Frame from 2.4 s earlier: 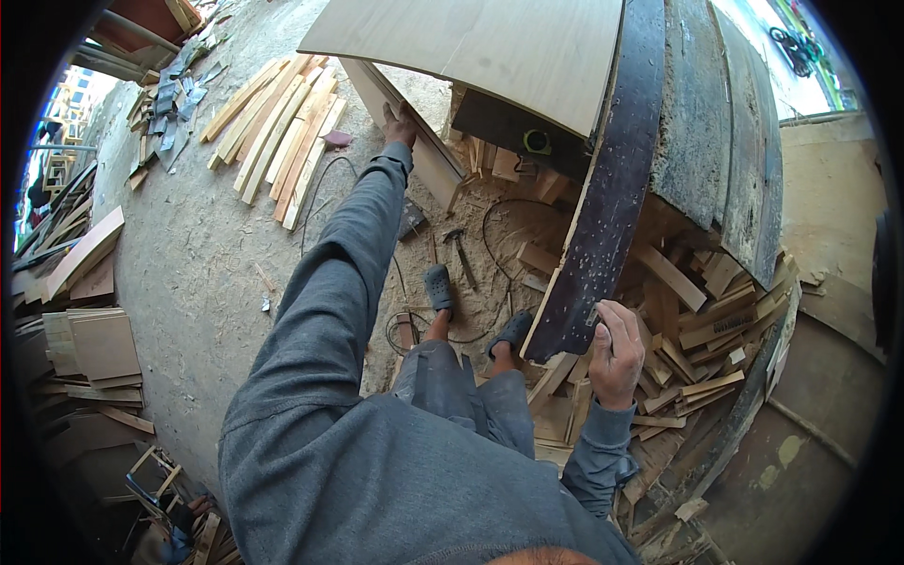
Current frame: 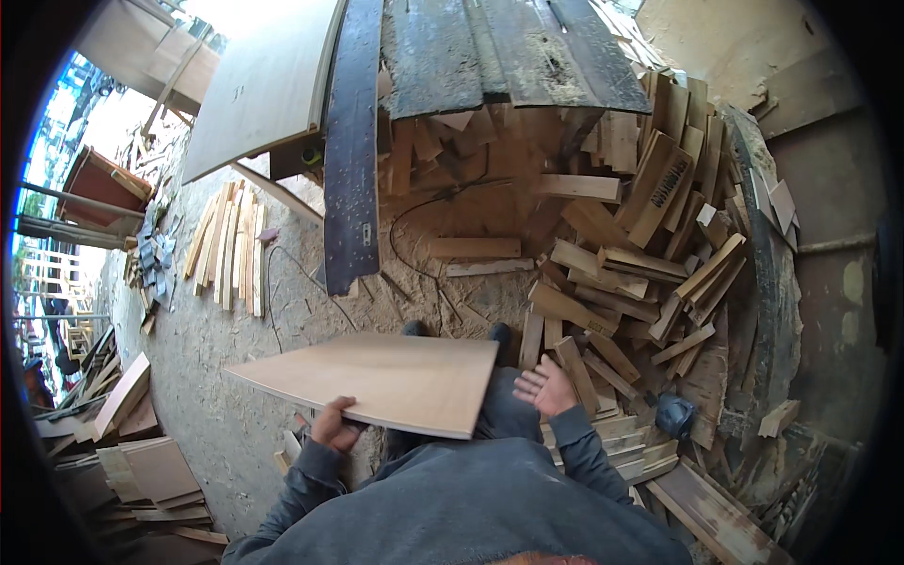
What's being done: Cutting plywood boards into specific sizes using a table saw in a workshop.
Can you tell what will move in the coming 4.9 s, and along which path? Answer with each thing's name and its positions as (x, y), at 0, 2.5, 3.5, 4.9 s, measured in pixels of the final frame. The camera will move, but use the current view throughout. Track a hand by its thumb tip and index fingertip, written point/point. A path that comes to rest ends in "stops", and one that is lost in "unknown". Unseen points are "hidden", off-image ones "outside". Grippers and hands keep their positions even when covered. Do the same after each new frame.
plain plywood panel: (388, 379) (625, 177) (629, 206) (489, 157)
left hand: (352, 398)/(362, 394) (512, 425)/(503, 303) (420, 306)/(531, 316) (395, 297)/(404, 299)
right hand: (545, 357)/(534, 368) (833, 239)/(807, 216) (822, 267)/(810, 252) (636, 233)/(638, 223)

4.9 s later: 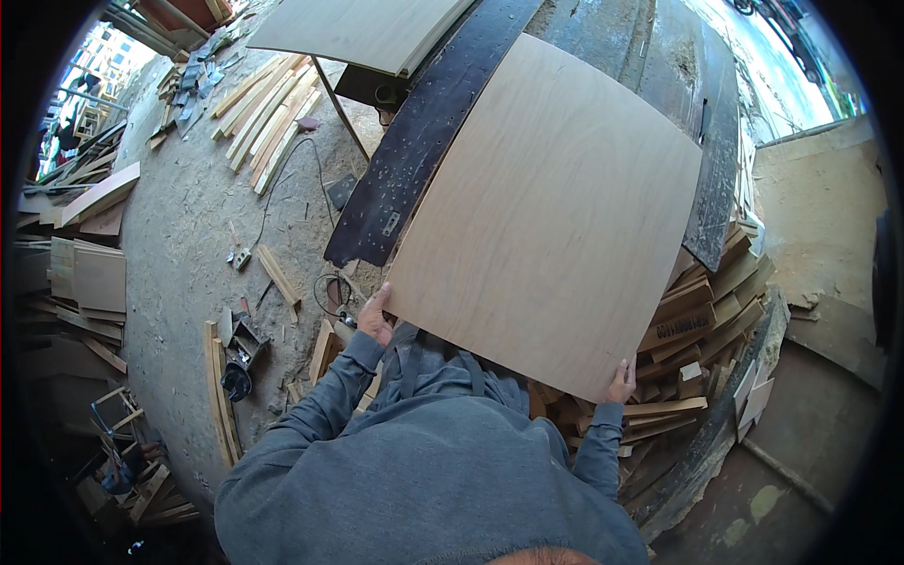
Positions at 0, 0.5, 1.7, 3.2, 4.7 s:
plain plywood panel: (551, 212) (544, 211) (562, 201) (571, 186) (600, 155)
left hand: (385, 286)/(392, 287) (379, 281)/(387, 276) (572, 174)/(563, 137) unknown
right hand: (624, 361)/(631, 352) (622, 358)/(631, 348) (625, 354)/(634, 347) (625, 335)/(635, 330) (571, 302)/(573, 281)

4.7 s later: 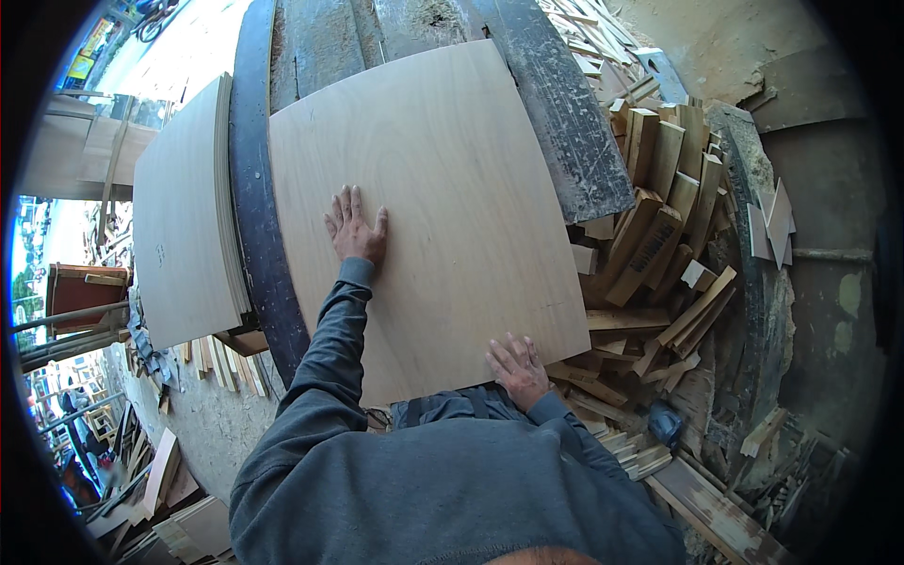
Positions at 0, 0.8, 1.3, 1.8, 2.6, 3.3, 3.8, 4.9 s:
plain plywood panel: (424, 219) (422, 188) (420, 170) (416, 148) (412, 122) (407, 105) (403, 87) (395, 49)
right hand: (502, 374)/(490, 356) (489, 337)/(479, 319) (481, 318)/(472, 299) (473, 290)/(465, 275) (459, 251)/(452, 240) (450, 222)/(439, 212) (445, 197)/(429, 185) (437, 138)/(405, 115)

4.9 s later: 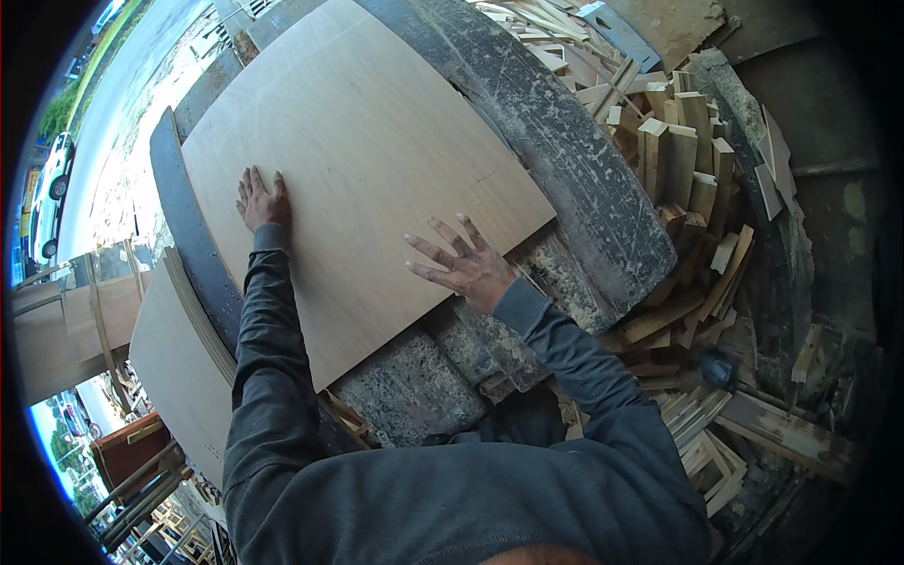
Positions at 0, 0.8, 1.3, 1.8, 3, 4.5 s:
plain plywood panel: (353, 172) (341, 157) (330, 143) (322, 131) (272, 100) (468, 509)
right hand: (459, 274)/(412, 267) (439, 236)/(381, 233) (421, 211)/(360, 209) (397, 178)/(333, 182) (306, 138)/(308, 148) (627, 387)/(608, 384)

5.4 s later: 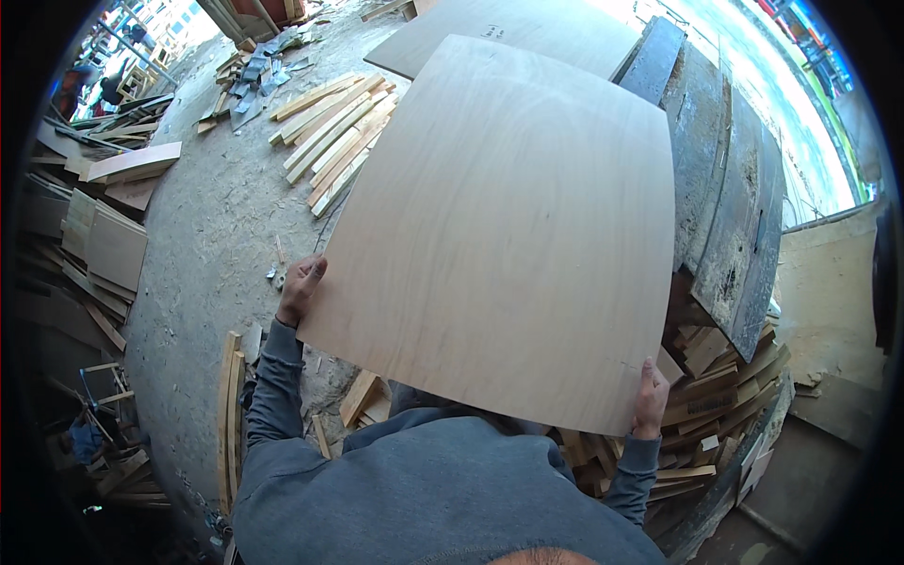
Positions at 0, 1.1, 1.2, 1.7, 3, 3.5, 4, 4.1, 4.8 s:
plain plywood panel: (501, 226) (498, 46) stops
plywood panel with printed logo: hidden (433, 146) (433, 142) (399, 152) (553, 498) (626, 559) (658, 479) (652, 464) (704, 427)
left hand: (321, 262)/(335, 261) (441, 135)/(430, 144) (468, 127)/(440, 129) (376, 165)/(377, 168) (531, 527)/(529, 517) (595, 504)/(594, 507) (583, 520)/(595, 511) (577, 510)/(589, 502) (705, 542)/(705, 533)
right hand: (652, 359)/(634, 359) (612, 276)/(609, 266) (615, 329)/(612, 320) (574, 374)/(569, 369) (573, 524)/(574, 518) outside (684, 541)/(687, 526) (695, 531)/(697, 514) (738, 548)/(743, 522)

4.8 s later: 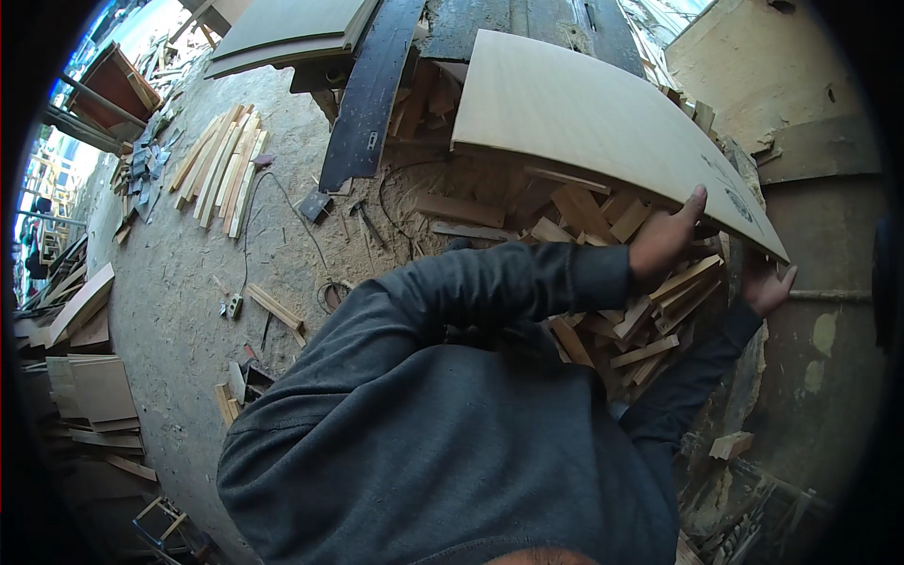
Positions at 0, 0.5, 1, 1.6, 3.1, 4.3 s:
plywood panel with printed logo: (607, 127) (643, 114) (644, 101) (635, 105) (575, 108) (575, 67)
left hand: (703, 188)/(710, 210) (741, 173)/(745, 197) (729, 157)/(740, 183) (712, 159)/(725, 183) (423, 38)/(451, 41) (543, 123)/(540, 94)
right hand: (792, 264)/(771, 235) (802, 213)/(785, 205) (802, 205)/(777, 202) (795, 203)/(773, 196) (705, 270)/(653, 256) outside

